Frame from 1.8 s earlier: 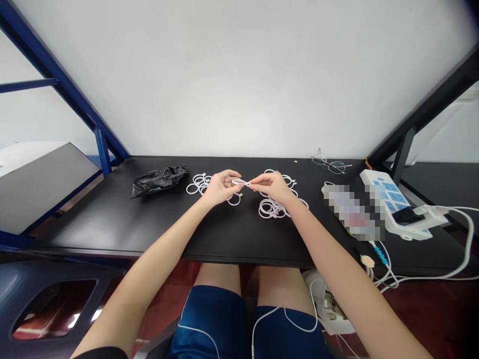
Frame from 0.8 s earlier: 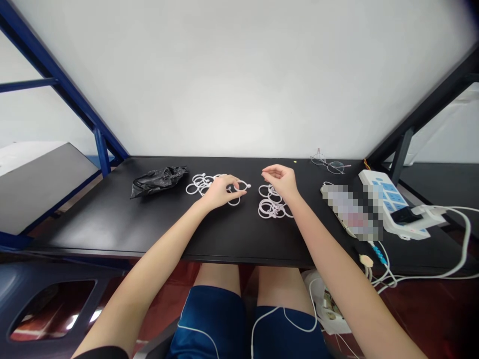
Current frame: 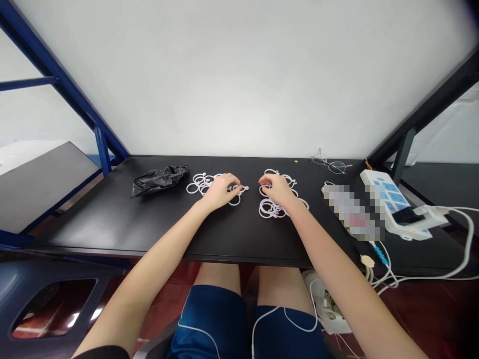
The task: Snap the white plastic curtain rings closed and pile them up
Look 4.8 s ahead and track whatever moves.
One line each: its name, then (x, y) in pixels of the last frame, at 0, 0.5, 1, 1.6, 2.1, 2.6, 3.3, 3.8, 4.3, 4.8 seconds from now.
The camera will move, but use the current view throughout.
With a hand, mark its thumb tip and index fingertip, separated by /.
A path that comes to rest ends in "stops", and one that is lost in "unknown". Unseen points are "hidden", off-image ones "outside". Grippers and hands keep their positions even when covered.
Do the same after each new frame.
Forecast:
white plastic curtain ring: (265, 183) (261, 182) (266, 175) (269, 174) (258, 180) (262, 179) (276, 169) (275, 172) (270, 171) (262, 170)
white plastic curtain ring: hidden hidden (263, 187) (264, 185) (253, 190) (254, 188) (251, 184) (250, 198) (248, 202) (245, 203)
white plastic curtain ring: hidden hidden (266, 187) (266, 185) (256, 190) (257, 188) (255, 186) (257, 195) (256, 199) (256, 200)
left hand: (241, 187)/(241, 188) (237, 183)/(239, 184) (238, 183)/(239, 186) (244, 186)/(243, 181) (259, 195)/(257, 193) (259, 193)/(256, 197) (253, 189)/(255, 187) (260, 205)/(260, 206) (259, 199)/(259, 200) (247, 178)/(245, 174)
right hand: (266, 188)/(258, 184) (264, 180)/(259, 179) (265, 169)/(269, 169) (272, 165)/(277, 170) (259, 169)/(270, 178) (258, 171)/(273, 182) (281, 158)/(278, 165) (272, 163)/(267, 167) (258, 175)/(256, 173) (254, 178)/(250, 177)

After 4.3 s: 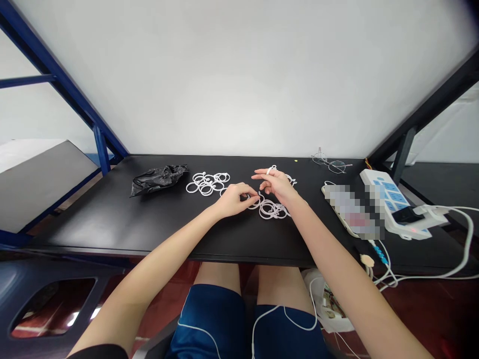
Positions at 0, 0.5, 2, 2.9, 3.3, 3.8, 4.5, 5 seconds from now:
white plastic curtain ring: (270, 171) (262, 170) (247, 181) (248, 183) (247, 183) (235, 181) (235, 184) hidden
white plastic curtain ring: (248, 201) (245, 203) (245, 203) (245, 203) (245, 203) (245, 203) (250, 198) (248, 186)
left hand: (259, 199)/(259, 200) (247, 177)/(245, 173) (252, 183)/(252, 178) (254, 186)/(254, 180) (254, 186)/(255, 181) (240, 185)/(240, 176) (240, 181)/(241, 179) (251, 187)/(249, 189)
right hand: (259, 174)/(256, 172) (254, 177)/(250, 176) (249, 181)/(248, 179) (250, 177)/(250, 181) (249, 178)/(250, 182) (249, 179)/(250, 177) (250, 193)/(248, 192) (251, 177)/(253, 175)

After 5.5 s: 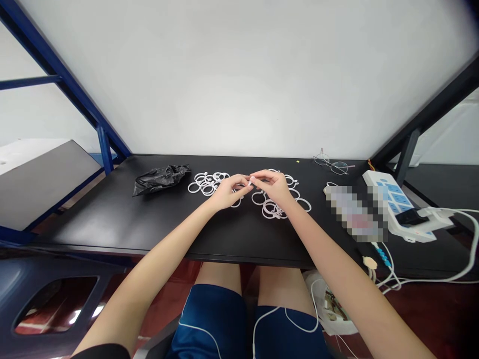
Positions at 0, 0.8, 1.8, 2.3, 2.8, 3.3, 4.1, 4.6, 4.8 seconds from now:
white plastic curtain ring: (246, 183) (245, 186) (245, 186) (237, 186) hidden hidden hidden hidden hidden
white plastic curtain ring: (258, 198) (258, 198) (258, 198) (258, 198) (257, 196) (251, 185) (246, 178) stops
left hand: (251, 188)/(249, 190) (254, 190)/(241, 188) (254, 190)/(241, 185) (236, 186)/(239, 181) (241, 185)/(242, 184) (254, 194)/(252, 181) (247, 180)/(248, 176) (246, 178)/(247, 173) (245, 177)/(247, 173)
right hand: (250, 181)/(250, 177) (251, 181)/(254, 180) (251, 180)/(256, 180) (255, 192)/(257, 187) (262, 194)/(255, 191) (254, 182)/(255, 180) (255, 179)/(255, 177) (249, 186)/(251, 183) (249, 186)/(251, 182)

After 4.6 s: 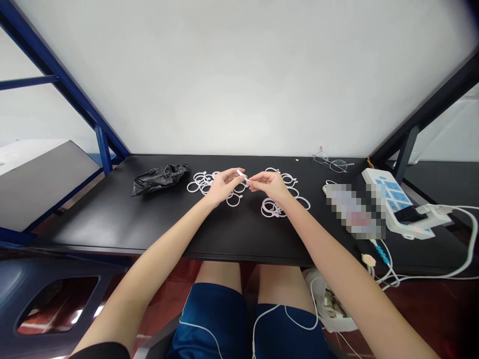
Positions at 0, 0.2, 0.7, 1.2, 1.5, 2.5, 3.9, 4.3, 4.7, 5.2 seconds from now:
white plastic curtain ring: (242, 176) (242, 176) (241, 176) (242, 178) (241, 180) (235, 183) (236, 183) (236, 183) hidden hidden
white plastic curtain ring: hidden hidden hidden hidden hidden hidden (274, 178) (273, 177) (255, 183) (245, 178)
left hand: (245, 176)/(246, 172) (244, 176)/(246, 172) (244, 176)/(242, 173) (247, 180)/(239, 181) (246, 183)/(241, 187) (241, 189)/(239, 181) (244, 186)/(239, 180) (245, 185)/(240, 180) (250, 189)/(251, 178) (250, 187)/(245, 192)
right hand: (247, 184)/(250, 181) (247, 184)/(250, 181) (247, 184)/(249, 181) (250, 178)/(250, 177) (250, 178)/(252, 176) (266, 200)/(255, 194) (273, 176)/(270, 173) (276, 173)/(272, 171) (253, 176)/(255, 176) (250, 176)/(251, 174)

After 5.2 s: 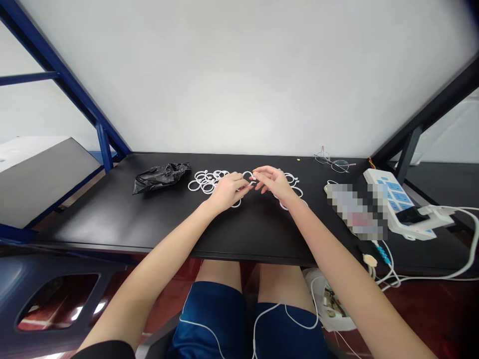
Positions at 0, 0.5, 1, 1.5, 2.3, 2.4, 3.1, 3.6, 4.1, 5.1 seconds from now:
white plastic curtain ring: (248, 177) (246, 181) (245, 183) (245, 183) (245, 183) (245, 183) (245, 185) (241, 185) hidden hidden
white plastic curtain ring: (273, 171) (273, 171) (273, 171) (273, 171) (273, 171) (273, 171) (273, 171) (272, 172) (273, 172) (257, 185)
left hand: (252, 186)/(247, 192) (252, 186)/(245, 194) (253, 189)/(252, 178) (254, 189)/(256, 181) (254, 188)/(256, 182) (254, 188)/(255, 181) (251, 188)/(253, 180) (243, 184)/(247, 183) (240, 180)/(245, 178) (252, 189)/(258, 182)
right hand: (252, 175)/(253, 173) (250, 181)/(251, 180) (251, 184)/(251, 181) (251, 182)/(252, 182) (251, 182)/(253, 182) (251, 181)/(252, 182) (278, 162)/(278, 164) (274, 186)/(266, 178) (277, 177)/(269, 171) (256, 181)/(258, 174)

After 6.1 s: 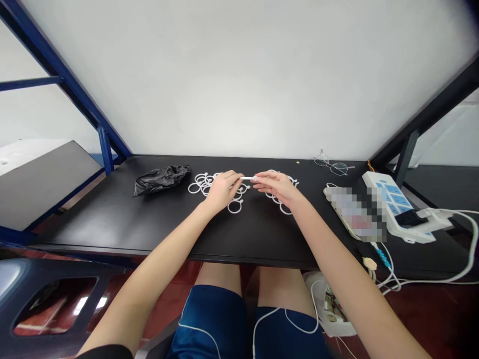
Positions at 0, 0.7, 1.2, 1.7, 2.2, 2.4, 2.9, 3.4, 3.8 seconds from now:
left hand: (242, 179)/(245, 178) (251, 188)/(247, 174) (251, 185)/(247, 176) stops
right hand: (256, 178)/(256, 177) (256, 181)/(256, 179) (255, 184)/(256, 182) (253, 187)/(254, 185) (252, 188)/(253, 185) (252, 187)/(253, 185) (252, 186)/(253, 184) (254, 182)/(256, 181) (258, 177)/(260, 177)

